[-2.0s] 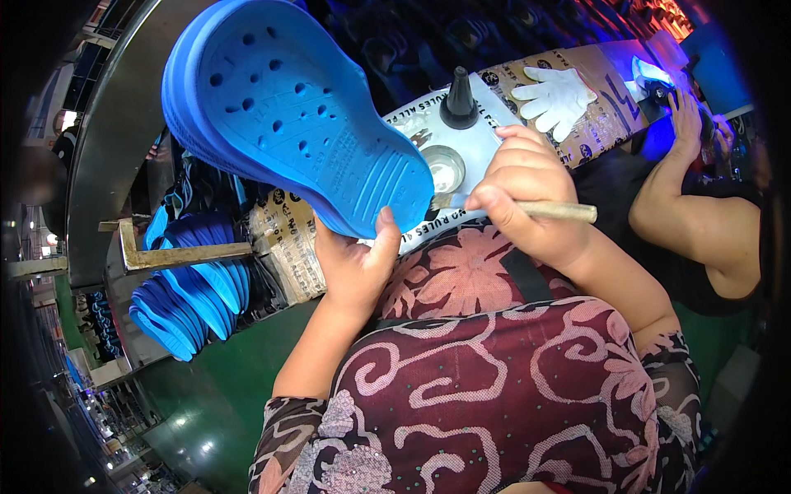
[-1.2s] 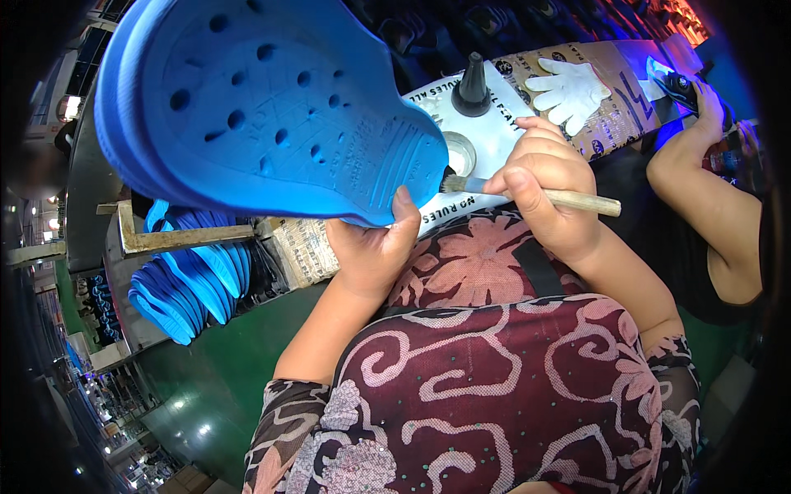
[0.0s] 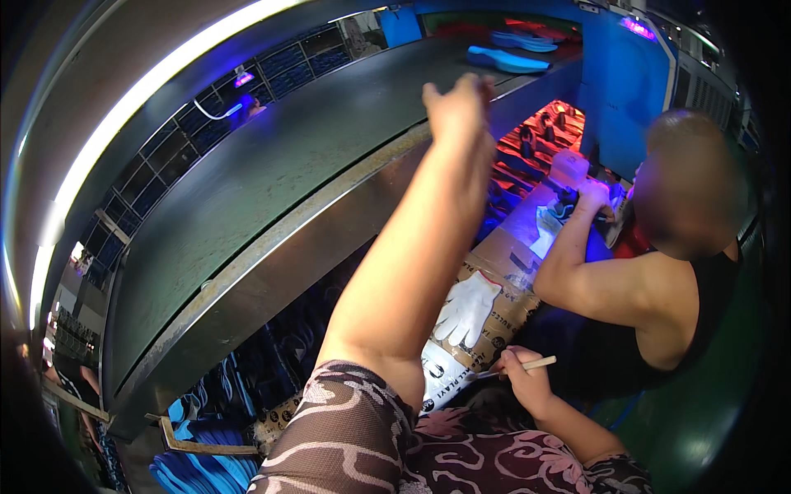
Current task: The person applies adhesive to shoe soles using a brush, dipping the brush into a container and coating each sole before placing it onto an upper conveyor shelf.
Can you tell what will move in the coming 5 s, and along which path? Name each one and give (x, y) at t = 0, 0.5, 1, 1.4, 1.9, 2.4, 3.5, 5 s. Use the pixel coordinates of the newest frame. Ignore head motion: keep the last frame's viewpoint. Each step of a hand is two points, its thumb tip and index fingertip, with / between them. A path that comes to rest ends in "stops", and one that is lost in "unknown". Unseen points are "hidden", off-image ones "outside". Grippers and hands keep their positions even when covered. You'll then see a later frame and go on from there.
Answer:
wooden-handled glue brush: (519, 367) (420, 381) (261, 452) (278, 469) (296, 463) (345, 439) (390, 387) (370, 426)
stack of blue shoe soles: (228, 467) (228, 467) (228, 467) (183, 475) outside (270, 485) (258, 431) (258, 431)
stack of blue shoe soles: (245, 463) (245, 463) (245, 463) (211, 461) (260, 483) (305, 450) (310, 431) (310, 431)
blue shoe sole: hidden hidden hidden hidden hidden hidden (296, 446) (256, 401)
left hand: (475, 70)/(436, 84) (288, 454)/(278, 441) (221, 473)/(216, 473) (209, 451)/(220, 448) outside (319, 473)/(296, 466) (299, 475)/(305, 459) (329, 433)/(314, 424)
right hand: (506, 353)/(497, 369) (413, 361)/(410, 385) (259, 469)/(254, 445) (237, 461)/(259, 442) (295, 479)/(287, 456) (340, 460)/(334, 425) (373, 390)/(384, 392) (349, 426)/(359, 426)

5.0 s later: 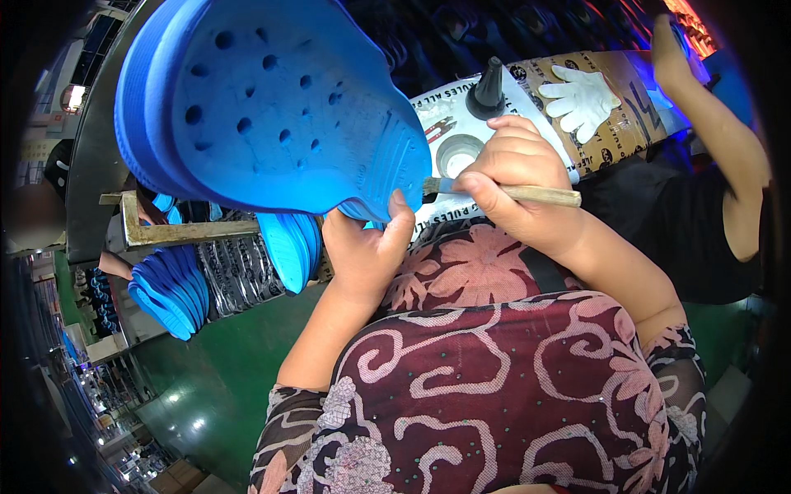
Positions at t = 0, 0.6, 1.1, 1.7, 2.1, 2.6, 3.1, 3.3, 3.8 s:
wooden-handled glue brush: (502, 191) (502, 216) (501, 216) (609, 186) (637, 193) (600, 184) (564, 175) (557, 174) (558, 172)
blue shoe sole: (284, 117) (248, 178) (236, 206) (579, 45) hidden hidden hidden hidden hidden
blue shoe sole: hidden hidden hidden hidden hidden (278, 211) (278, 211) (278, 211) (275, 228)
left hand: (400, 196)/(377, 176) (406, 203)/(369, 178) (410, 206)/(380, 177) (502, 244)/(471, 122) unknown
right hand: (467, 182)/(475, 187) (464, 211)/(478, 208) (459, 211)/(478, 208) (595, 161)/(585, 178) (629, 171)/(619, 183) (596, 161)/(580, 180) (560, 148)/(545, 173) (555, 147)/(541, 172) (552, 145)/(538, 170)

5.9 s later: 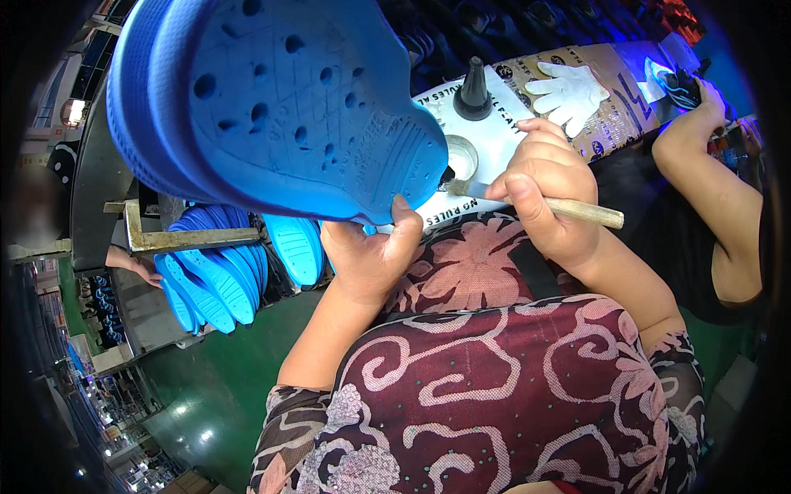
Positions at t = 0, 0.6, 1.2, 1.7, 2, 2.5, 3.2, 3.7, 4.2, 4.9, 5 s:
wooden-handled glue brush: (534, 203) (598, 195) (638, 190) (589, 168) (517, 141) (490, 143) (554, 151) (521, 196) (526, 184) (529, 205) (534, 200)
blue shoe sole: (290, 111) (394, 84) hidden hidden hidden hidden hidden hidden hidden hidden hidden
blue shoe sole: (334, 202) (334, 202) (334, 202) (334, 202) (334, 202) (331, 204) (287, 150) (315, 90) (320, 93) (283, 118) (267, 138)
left hand: (400, 199)/(373, 183) (360, 237)/(347, 158) unknown
right hand: (494, 190)/(505, 201) (587, 167)/(572, 185) (631, 164)/(619, 176) (581, 147)/(567, 164) (495, 130)/(496, 145) (460, 140)/(472, 149) (541, 120)/(525, 152) (485, 184)/(503, 190) (483, 175)/(500, 180) (488, 193)/(499, 198) (490, 185)/(500, 192)

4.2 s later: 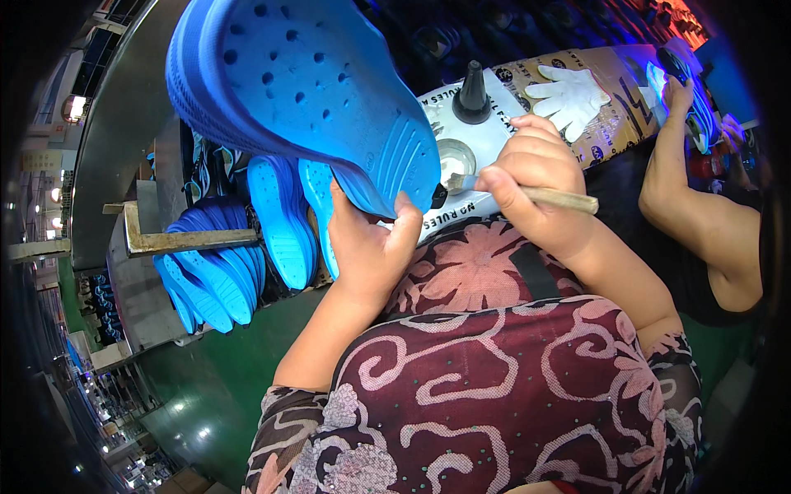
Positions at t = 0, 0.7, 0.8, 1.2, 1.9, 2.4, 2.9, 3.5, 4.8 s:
wooden-handled glue brush: (522, 193) (523, 214) (528, 209) (535, 216) (619, 206) (621, 204) (596, 192) (580, 183) (605, 182)
blue shoe sole: (315, 99) (278, 124) (262, 144) (257, 144) hidden hidden hidden hidden hidden
blue shoe sole: (279, 222) (279, 222) (279, 222) (279, 222) (279, 222) (279, 222) (279, 222) (295, 208) (439, 34)
left hand: (405, 195)/(362, 157) (411, 197)/(381, 168) (414, 198)/(397, 178) (415, 197)/(396, 178) unknown
right hand: (477, 183)/(495, 188) (482, 202)/(494, 206) (484, 194)/(495, 200) (493, 195)/(509, 200) (604, 175)/(602, 192) (611, 178)/(613, 198) (584, 166)/(577, 186) (568, 157)/(558, 178) (590, 154)/(585, 174)

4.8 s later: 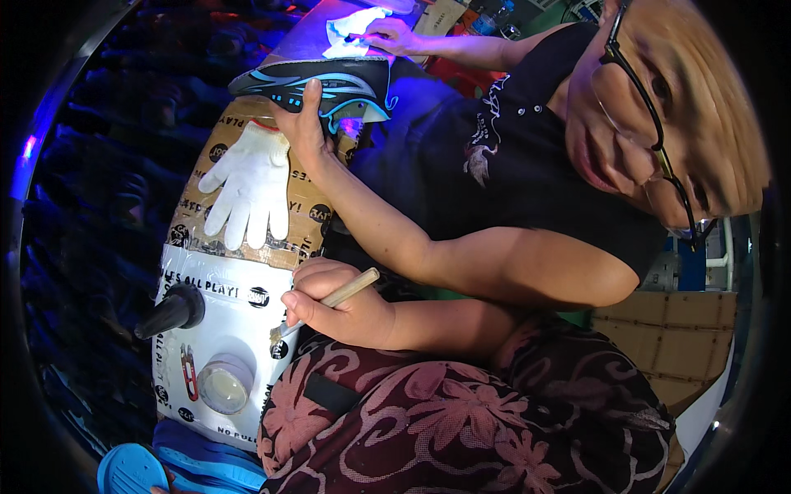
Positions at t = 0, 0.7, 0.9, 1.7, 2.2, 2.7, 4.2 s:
wooden-handled glue brush: (326, 304) (319, 303) (313, 309) (314, 316) (325, 310) (317, 322) (263, 468)
blue shoe sole: (134, 473) (134, 469) (138, 476) (141, 480) (139, 487) outside outside
left hand: (268, 170)/(229, 152) (318, 81)/(287, 71) (320, 80)/(286, 68) (332, 74)/(293, 65) (209, 233)/(181, 204) (166, 492)/(156, 489) (232, 480)/(204, 477)
right hand: (287, 302)/(302, 316) (284, 301)/(293, 320) (279, 305)/(291, 324) (276, 312)/(289, 331) (282, 309)/(299, 327) (280, 322)/(291, 337) (243, 481)/(253, 463)

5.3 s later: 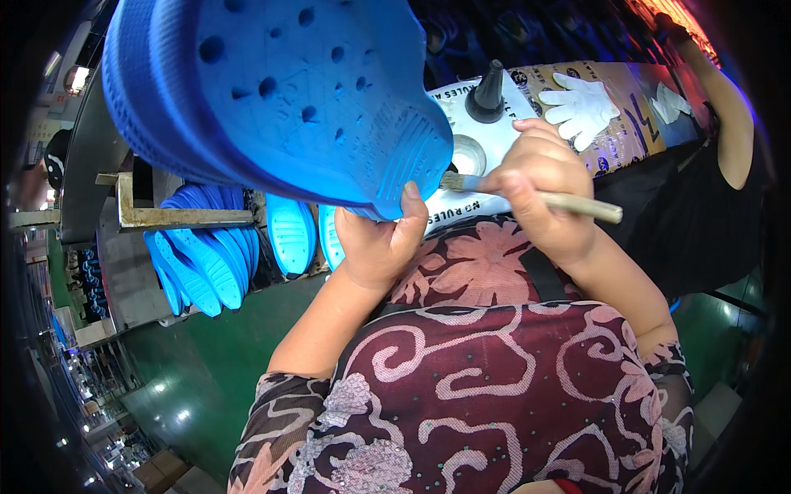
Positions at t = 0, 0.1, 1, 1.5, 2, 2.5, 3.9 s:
wooden-handled glue brush: (531, 195) (518, 203) (644, 209) (616, 207) (560, 168) (560, 179) (518, 211)
blue shoe sole: (329, 235) (329, 235) (329, 235) (329, 235) (329, 235) (342, 197) (310, 116)
right hand: (492, 182)/(501, 193) (488, 184)/(498, 194) (643, 185)/(628, 197) (612, 182)/(596, 196) (555, 141)/(540, 170) (556, 153)/(542, 178) (488, 197)/(496, 204)

